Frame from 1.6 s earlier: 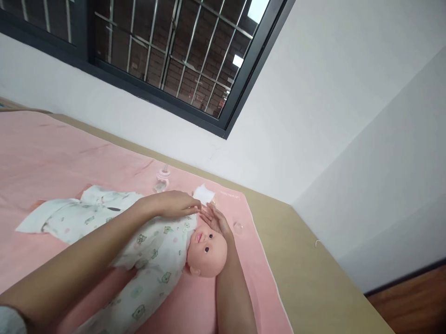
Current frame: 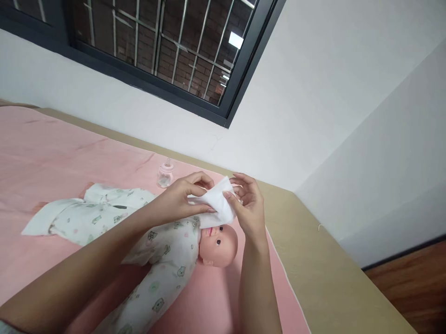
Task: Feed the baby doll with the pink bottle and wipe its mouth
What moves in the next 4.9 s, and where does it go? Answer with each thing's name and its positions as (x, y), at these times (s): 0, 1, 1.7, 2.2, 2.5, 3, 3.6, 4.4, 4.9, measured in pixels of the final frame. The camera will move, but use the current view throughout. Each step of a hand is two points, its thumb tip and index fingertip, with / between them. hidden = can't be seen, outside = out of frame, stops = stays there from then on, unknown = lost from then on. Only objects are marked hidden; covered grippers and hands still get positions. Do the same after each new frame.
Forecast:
white tissue: (217, 203) (199, 239) (200, 233) (204, 224) (206, 224) (208, 222) (208, 232) (207, 221) (204, 233)
left hand: (216, 208)/(216, 208) (202, 230)/(193, 224) (195, 222)/(194, 223) (196, 216)/(196, 224) (200, 216)/(200, 225) (201, 214)/(206, 223) (199, 222)/(200, 232) (198, 214)/(199, 222) (189, 225)/(195, 229)
right hand: (224, 191)/(232, 175) (221, 197)/(218, 192) (219, 206)/(219, 204) stops

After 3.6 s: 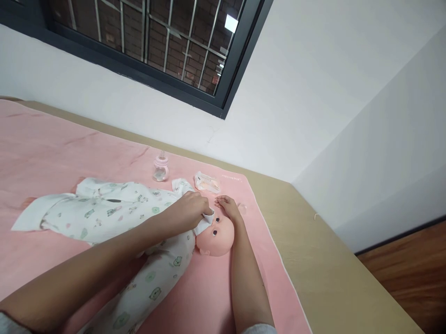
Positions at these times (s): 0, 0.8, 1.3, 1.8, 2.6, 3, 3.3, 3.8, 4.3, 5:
white tissue: (204, 223) (202, 212) (200, 224) (202, 215) (203, 225) (205, 221) (204, 216) (196, 183) (195, 192) (208, 189)
left hand: (195, 213)/(196, 223) (193, 205)/(194, 213) (184, 216)/(190, 220) (191, 207)/(194, 216) (195, 215)/(196, 222) (198, 211)/(200, 219) (198, 206)/(199, 215) (190, 187)/(192, 192) (187, 187)/(190, 193) (151, 154)/(161, 158)
right hand: (217, 199)/(217, 198) (217, 199)/(217, 198) (217, 199)/(217, 198) (218, 199)/(217, 198) (218, 199)/(218, 199) (218, 199)/(218, 199) (218, 199)/(218, 198) (218, 182)/(214, 177) (192, 192)/(198, 191) (217, 181)/(213, 176)

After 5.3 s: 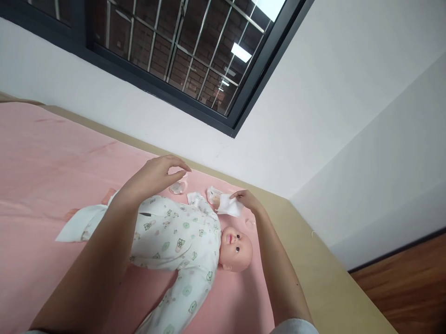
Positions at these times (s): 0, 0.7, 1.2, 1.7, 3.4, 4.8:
white tissue: (229, 205) (220, 195) stops
pink baby bottle: (178, 184) (178, 184) (178, 184) (178, 184) (181, 184) (230, 204)
clear bottle cap: (250, 223) (250, 223) (250, 223) (250, 223) (252, 225) (259, 199)
left hand: (184, 171)/(189, 172) (182, 168)/(186, 170) (185, 178)/(188, 177) (172, 190)/(174, 191) (185, 183)/(181, 175) (226, 214)/(232, 189)
right hand: (238, 199)/(231, 199) (229, 199)/(225, 193) (239, 200)/(237, 197) (234, 216)/(234, 212) (248, 224)/(258, 217) (254, 207)/(261, 188)

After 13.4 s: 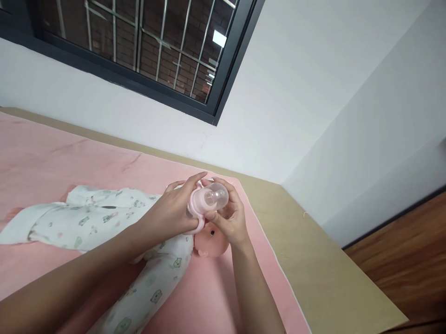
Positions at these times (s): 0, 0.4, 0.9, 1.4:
left hand: (195, 213)/(208, 176) (186, 211)/(202, 197) (183, 211)/(201, 196) (181, 208)/(197, 199)
right hand: (205, 216)/(213, 179) (201, 209)/(211, 183) (202, 213)/(210, 186) (208, 205)/(216, 181)

